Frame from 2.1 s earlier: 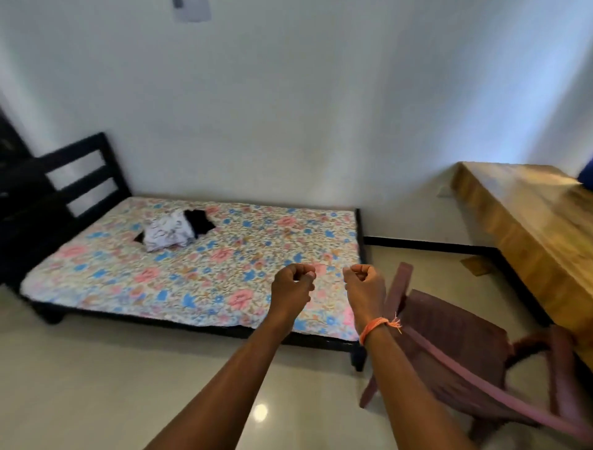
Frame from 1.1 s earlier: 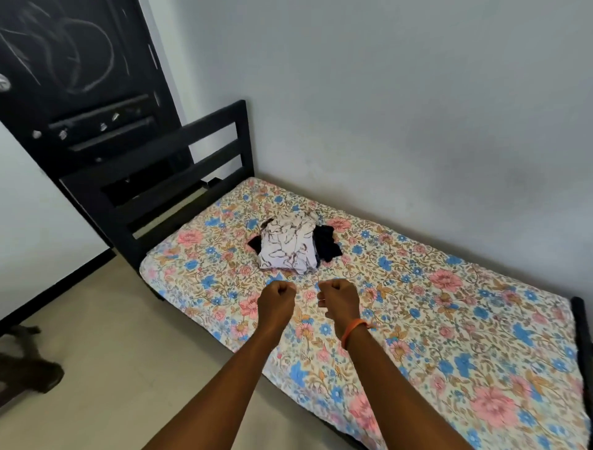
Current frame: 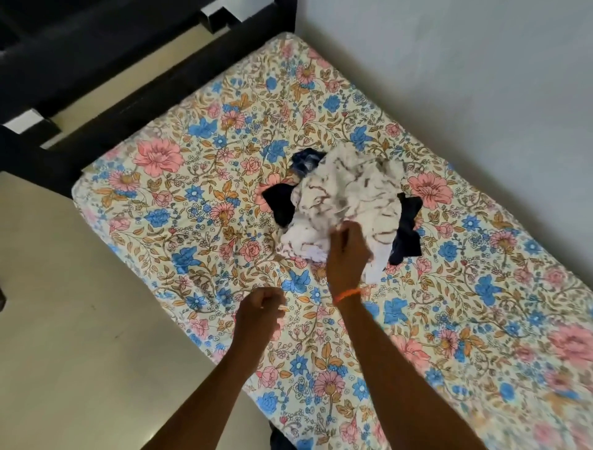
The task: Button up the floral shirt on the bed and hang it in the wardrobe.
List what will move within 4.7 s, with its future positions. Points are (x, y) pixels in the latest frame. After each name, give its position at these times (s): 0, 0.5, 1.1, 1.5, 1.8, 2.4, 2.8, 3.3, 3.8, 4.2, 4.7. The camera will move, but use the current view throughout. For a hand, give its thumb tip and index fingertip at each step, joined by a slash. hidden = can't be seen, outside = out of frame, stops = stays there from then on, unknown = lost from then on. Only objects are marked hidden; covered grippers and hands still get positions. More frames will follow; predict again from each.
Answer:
white floral shirt: (345, 204) (324, 244) (311, 257) (300, 257) (313, 293) (296, 297) (302, 312) (298, 297) (303, 312) (307, 323) (316, 321)
pile of blue plaid and navy clothes: (407, 229) (407, 229) (407, 229) (407, 229) (407, 229) (407, 229) (407, 229) (364, 213) (423, 355) stops
left hand: (283, 293)/(285, 296) (272, 352)/(269, 377) (317, 390)/(300, 368) (324, 367)/(320, 357) (356, 397)/(336, 394) (347, 390)/(342, 380) (358, 365)/(323, 355) (336, 344)/(305, 340) (361, 364)/(322, 354) (334, 409)/(321, 398) (323, 360)/(314, 362)
right hand: (339, 230)/(335, 235) (349, 284)/(337, 290) (321, 306)/(327, 312) (322, 321)/(326, 334) (361, 408)/(353, 404) (358, 319)/(364, 292) (367, 360)/(366, 360) (363, 211)/(362, 186) (345, 371)/(351, 354) (363, 366)/(361, 342) (367, 351)/(377, 357)

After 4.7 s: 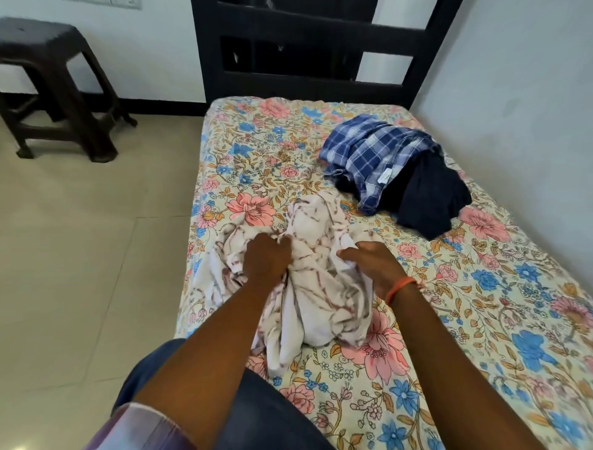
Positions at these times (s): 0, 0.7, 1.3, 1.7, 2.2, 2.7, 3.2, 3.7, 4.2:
white floral shirt: (298, 274) (301, 256) (291, 257) (289, 252) (301, 231) (304, 246) (301, 246) (300, 241) (301, 241)
left hand: (289, 233)/(276, 249) (305, 255)/(280, 243) (275, 290)/(265, 296) (286, 287)/(286, 285) (211, 232)/(210, 218) (274, 276)/(274, 276) (297, 298)/(295, 289) (303, 294)/(291, 274) (324, 262)/(327, 284)
right hand: (337, 254)/(345, 259) (336, 237)/(358, 246) (297, 280)/(286, 279) (288, 261)/(288, 272) (340, 128)/(347, 145) (320, 204)/(326, 224) (308, 268)/(310, 273) (321, 279)/(322, 255) (336, 269)/(348, 220)

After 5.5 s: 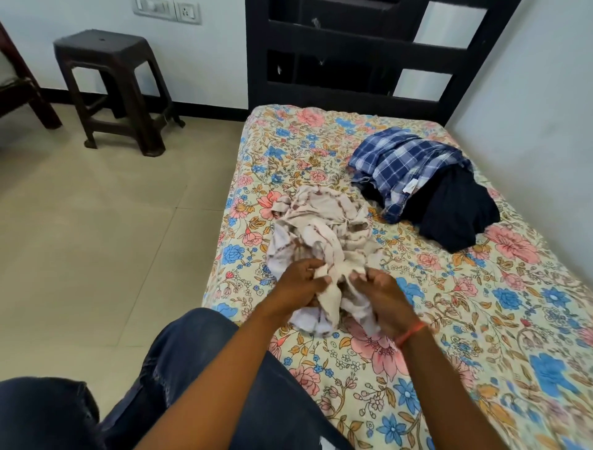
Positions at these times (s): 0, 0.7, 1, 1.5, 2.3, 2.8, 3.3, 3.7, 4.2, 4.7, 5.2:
white floral shirt: (324, 246) (321, 249) (321, 256) (318, 252) (321, 257) (318, 254) (318, 257) (316, 257) (323, 262) (322, 265) (320, 266)
left hand: (330, 280)/(328, 266) (300, 272)/(297, 253) (294, 293)/(291, 284) (301, 299)/(293, 293) (295, 298)/(296, 303) (302, 299)/(303, 302) (308, 295)/(306, 299) (313, 297)/(311, 298) (314, 304)/(313, 303) (322, 323)/(323, 320) (328, 323)/(328, 320)
right hand: (348, 277)/(341, 280) (328, 277)/(327, 273) (341, 310)/(338, 305) (355, 245)/(352, 246) (310, 314)/(335, 321) (350, 287)/(345, 294) (357, 292)/(348, 273) (345, 303)/(341, 286) (351, 318)/(349, 313) (349, 326)/(342, 325) (334, 325)/(330, 330)

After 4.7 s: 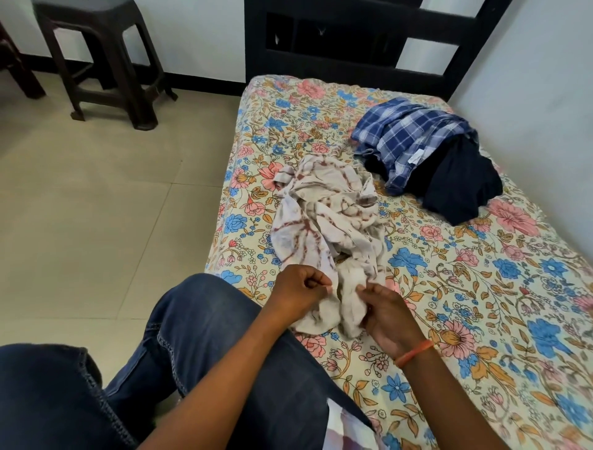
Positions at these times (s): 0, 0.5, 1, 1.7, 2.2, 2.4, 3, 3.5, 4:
left hand: (329, 289)/(330, 286) (335, 288)/(335, 285) (334, 288)/(335, 283) (328, 284)/(328, 278) (324, 285)/(327, 283) (335, 286)/(329, 287) (329, 286)/(327, 287) (328, 292)/(330, 292) (329, 302)/(327, 309)
right hand: (355, 292)/(348, 291) (341, 289)/(338, 293) (340, 291)/(340, 289) (339, 292)/(335, 283) (336, 294)/(330, 285) (333, 294)/(329, 288) (332, 292)/(332, 286) (331, 292)/(330, 291) (355, 286)/(351, 291)

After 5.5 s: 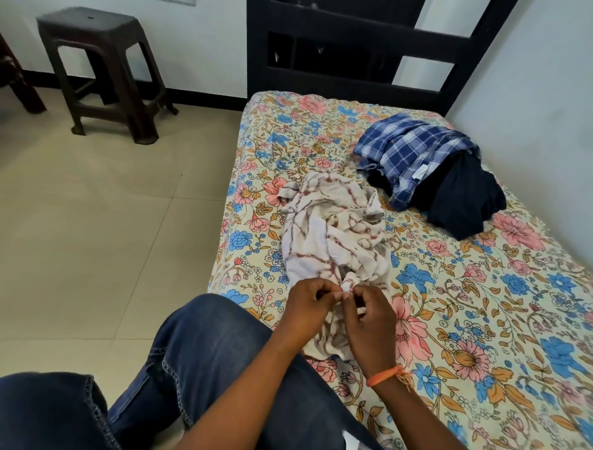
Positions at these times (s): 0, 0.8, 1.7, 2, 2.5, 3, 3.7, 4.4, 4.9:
left hand: (339, 292)/(343, 294) (334, 290)/(336, 292) (330, 288)/(337, 301) (327, 292)/(333, 299) (325, 295)/(327, 305) (332, 292)/(324, 306) (342, 288)/(342, 306) (332, 311)/(324, 317) (331, 312)/(325, 311)
right hand: (348, 295)/(348, 294) (347, 299)/(339, 294) (337, 299)/(339, 293) (333, 304)/(338, 296) (335, 304)/(342, 294) (341, 297)/(344, 291) (344, 293)/(346, 288) (360, 273)/(366, 270) (374, 240)/(383, 242)

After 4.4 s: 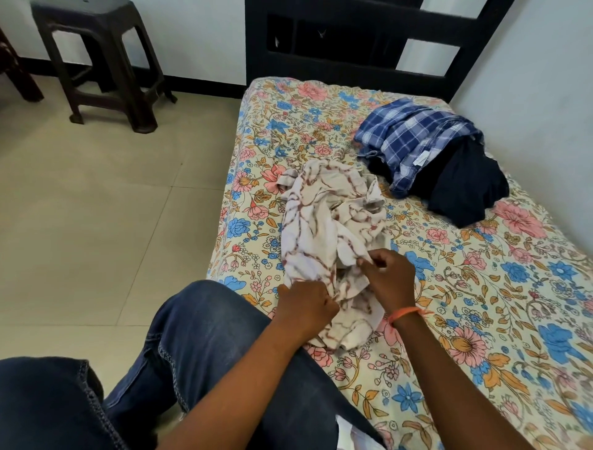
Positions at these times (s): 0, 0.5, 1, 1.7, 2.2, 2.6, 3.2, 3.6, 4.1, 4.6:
left hand: (329, 297)/(321, 303) (328, 299)/(322, 297) (311, 261)/(318, 269) (334, 269)/(336, 276) (329, 267)/(333, 273) (327, 270)/(335, 273) (333, 268)/(337, 275) (321, 265)/(327, 276) (323, 268)/(329, 278) (324, 270)/(333, 274)
right hand: (358, 260)/(364, 257) (372, 226)/(382, 229) (353, 284)/(357, 283) (347, 272)/(344, 278) (341, 275)/(335, 278) (333, 277)/(335, 277) (335, 276)/(339, 274) (330, 278)/(333, 272) (332, 283)/(331, 274) (329, 279)/(328, 269)

